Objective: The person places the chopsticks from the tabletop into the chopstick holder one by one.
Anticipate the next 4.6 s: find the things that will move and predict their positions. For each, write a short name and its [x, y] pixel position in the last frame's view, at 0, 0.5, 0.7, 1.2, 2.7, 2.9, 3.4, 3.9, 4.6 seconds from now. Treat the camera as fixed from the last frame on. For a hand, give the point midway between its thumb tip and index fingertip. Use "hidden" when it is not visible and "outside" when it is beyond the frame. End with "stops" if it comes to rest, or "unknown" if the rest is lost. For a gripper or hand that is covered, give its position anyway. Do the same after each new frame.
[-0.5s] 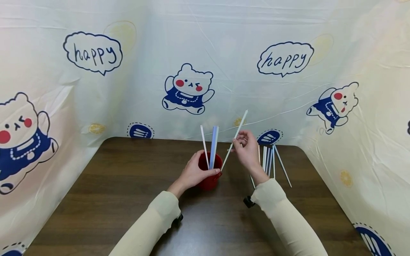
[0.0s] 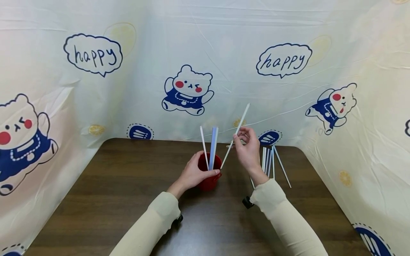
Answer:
pale green straw-like chopstick: [235, 137] [231, 132] [228, 135] [222, 145] [217, 148] stops
light blue straw-like chopstick: [247, 167] [247, 167] [247, 167] [247, 167] [247, 167] [247, 167] [245, 167] [240, 177] [240, 162]
right hand: [230, 133] [227, 129] [223, 132] [215, 145] [242, 156] [241, 159] [240, 164] [233, 172] [235, 157]

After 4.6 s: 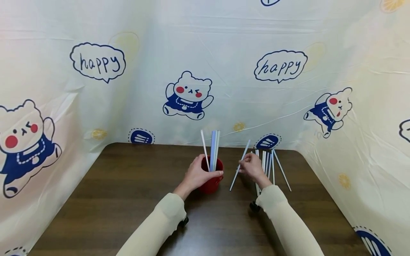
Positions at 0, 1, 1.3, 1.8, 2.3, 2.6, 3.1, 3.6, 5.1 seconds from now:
light blue straw-like chopstick: [240, 165] [241, 135] [234, 141] [224, 148] [219, 151] [217, 151] [217, 151] [217, 151] hidden
right hand: [235, 160] [235, 133] [228, 140] [216, 152] [212, 157] [215, 156] [230, 153] [246, 153] [254, 168]

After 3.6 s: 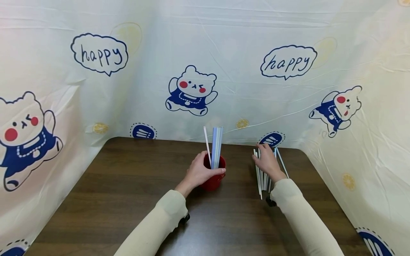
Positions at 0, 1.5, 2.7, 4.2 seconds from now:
right hand: [249, 150] [257, 166] [252, 167] [247, 168]

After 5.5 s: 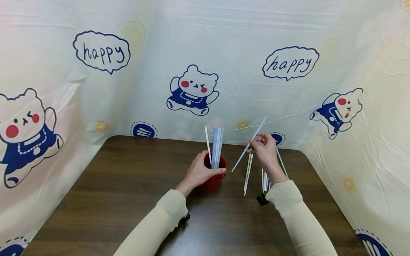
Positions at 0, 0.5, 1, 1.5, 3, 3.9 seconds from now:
light blue straw-like chopstick: [249, 144] [245, 141] [246, 139] [244, 139] [225, 149] [224, 149]
right hand: [247, 138] [242, 136] [244, 133] [241, 135] [220, 156] [241, 155]

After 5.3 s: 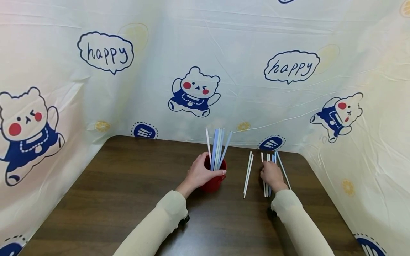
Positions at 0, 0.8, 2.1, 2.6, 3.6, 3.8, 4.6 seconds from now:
pale pink straw-like chopstick: [263, 174] [260, 177] [256, 186] [256, 187] [254, 189] [252, 187] [250, 178]
right hand: [258, 170] [254, 166] [251, 175] [251, 174] [248, 173] [247, 170] [248, 161]

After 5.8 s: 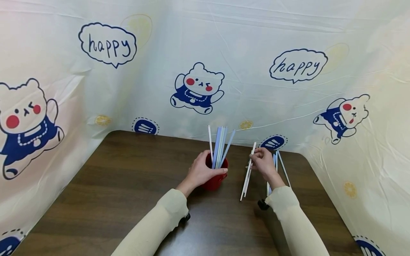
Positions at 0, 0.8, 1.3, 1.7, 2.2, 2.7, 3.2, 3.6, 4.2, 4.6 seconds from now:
pale pink straw-like chopstick: [248, 171] [243, 151] [246, 145] [250, 140] [250, 140] [240, 147] [232, 154] stops
right hand: [247, 153] [246, 135] [250, 129] [254, 125] [256, 125] [240, 138] [228, 152] [229, 152] [247, 157] [260, 166]

